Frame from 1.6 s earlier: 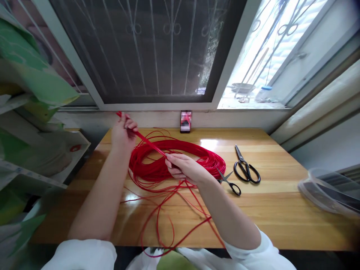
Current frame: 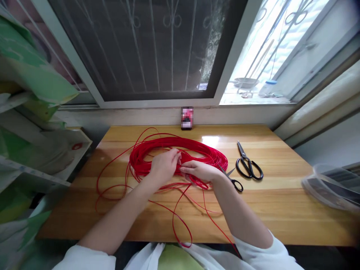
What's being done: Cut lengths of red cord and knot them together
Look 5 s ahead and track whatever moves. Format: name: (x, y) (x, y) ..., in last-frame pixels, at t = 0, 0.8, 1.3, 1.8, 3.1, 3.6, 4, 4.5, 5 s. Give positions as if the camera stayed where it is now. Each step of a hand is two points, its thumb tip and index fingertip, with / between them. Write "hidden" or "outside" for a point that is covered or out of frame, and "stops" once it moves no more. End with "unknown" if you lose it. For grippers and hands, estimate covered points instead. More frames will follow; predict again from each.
bunch of red cord strands: (180, 167) (174, 159) (164, 148) (165, 150) (155, 150) (156, 148) (171, 149) (187, 158) (181, 157)
left hand: (176, 152)/(177, 156) (164, 139)/(157, 137) (135, 130)/(125, 130) (149, 137)/(141, 135) (138, 137)/(129, 137) (95, 126)/(80, 128) (121, 139)/(120, 137) (184, 160)/(191, 152) (184, 153)/(183, 151)

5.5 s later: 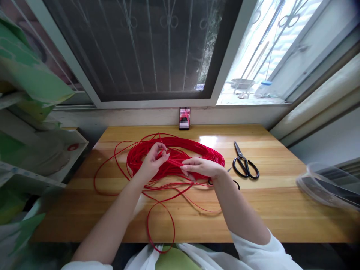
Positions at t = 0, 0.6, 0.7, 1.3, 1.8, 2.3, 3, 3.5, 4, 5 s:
bunch of red cord strands: (175, 163) (172, 163) (172, 163) (166, 160) (168, 165) (169, 163) (177, 168) (177, 182) (176, 180) (169, 169)
left hand: (170, 153)/(166, 151) (149, 149)/(144, 147) (153, 152)/(150, 150) (160, 155)/(157, 152) (154, 155)/(151, 153) (154, 158)/(154, 153) (171, 167)/(175, 167) (177, 185)/(180, 187) (176, 181)/(179, 185) (172, 167)/(173, 168)
right hand: (182, 167)/(188, 176) (205, 168)/(202, 167) (202, 165)/(197, 157) (171, 162)/(177, 172) (179, 168)/(185, 177) (184, 162)/(188, 172) (178, 164)/(180, 172) (179, 182)/(184, 188) (181, 175)/(183, 180) (230, 179)/(231, 174)

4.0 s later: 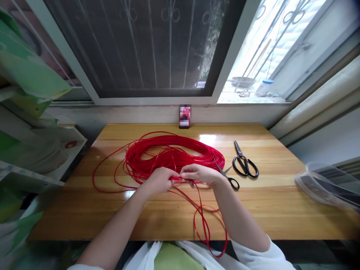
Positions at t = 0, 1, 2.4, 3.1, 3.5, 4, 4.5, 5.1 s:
bunch of red cord strands: (177, 178) (169, 168) (167, 161) (170, 161) (170, 161) (164, 157) (162, 155) (166, 156)
small black-handled scissors: (227, 177) (225, 174) (183, 186) (186, 171) (186, 170) (192, 160) (208, 162) (209, 162)
left hand: (176, 180)/(179, 184) (172, 166)/(174, 167) (168, 158)/(170, 161) (178, 164)/(181, 164) (177, 165)/(179, 162) (169, 158)/(169, 155) (165, 153)/(167, 150) (169, 154)/(171, 155)
right hand: (182, 174)/(183, 179) (230, 178)/(231, 173) (184, 197)/(182, 194) (186, 179)/(187, 180) (185, 179)/(195, 182) (190, 168)/(195, 172) (212, 169)/(215, 167) (174, 236)/(171, 229)

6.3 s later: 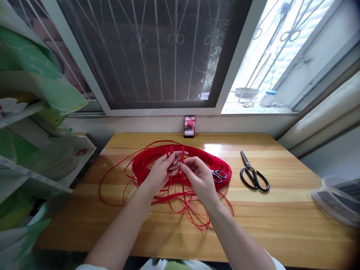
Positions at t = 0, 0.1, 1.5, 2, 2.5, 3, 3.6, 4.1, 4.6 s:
bunch of red cord strands: (173, 161) (174, 160) (168, 160) (168, 168) (163, 171) (171, 186) (176, 178) (167, 171) (170, 173)
left hand: (177, 154)/(185, 153) (177, 153)/(185, 153) (164, 142)/(169, 154) (161, 128)/(163, 142) (123, 133)/(126, 142) (148, 150)/(149, 155) (180, 166)/(174, 166) (132, 146)/(121, 147) (155, 155)/(146, 154)
right hand: (182, 165)/(183, 164) (178, 165)/(178, 165) (174, 161)/(176, 159) (165, 154)/(168, 167) (194, 186)/(201, 199) (199, 187)/(206, 198) (181, 180)/(185, 191) (215, 183)/(208, 191) (213, 178)/(207, 166)

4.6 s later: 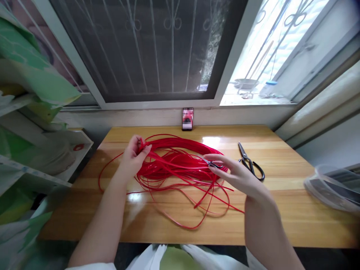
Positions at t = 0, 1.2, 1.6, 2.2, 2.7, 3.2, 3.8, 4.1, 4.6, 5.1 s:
bunch of red cord strands: (169, 165) (166, 163) (172, 165) (184, 163) (169, 162) (172, 167) (179, 167) (175, 171) (178, 173) (180, 169)
right hand: (211, 169)/(205, 158) (206, 174)/(212, 182) (207, 164)/(213, 171) (184, 164)/(190, 172) (187, 167)/(192, 176) (186, 166)/(193, 175) (180, 171)/(177, 175) (177, 176)/(180, 183) (186, 171)/(188, 181) (189, 165)/(190, 175)

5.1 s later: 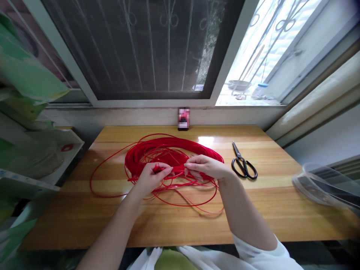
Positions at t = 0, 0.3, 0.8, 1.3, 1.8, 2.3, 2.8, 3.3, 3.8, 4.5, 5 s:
bunch of red cord strands: (177, 170) (167, 171) (169, 169) (164, 163) (166, 170) (167, 172) (162, 168) (158, 161) (160, 160) (157, 166) (180, 169)
small black-handled scissors: (206, 162) (205, 162) (205, 164) (210, 174) (182, 176) (183, 176) (205, 160) (211, 159) stops
left hand: (174, 169)/(174, 171) (170, 167)/(171, 169) (170, 164)/(171, 165) (165, 159)/(166, 160) (166, 165)/(167, 167) (167, 167)/(168, 170) (163, 164)/(165, 164) (158, 158)/(161, 158) (161, 156)/(162, 156) (152, 148)/(154, 148) (164, 144)/(171, 143)
right hand: (186, 165)/(186, 175) (204, 155)/(200, 161) (207, 167)/(208, 168) (208, 183)/(199, 177) (180, 182)/(179, 185) (181, 184)/(182, 186) (199, 166)/(201, 171) (209, 164)/(212, 162) (197, 190)/(198, 192) (188, 204)/(192, 203) (207, 164)/(196, 163)

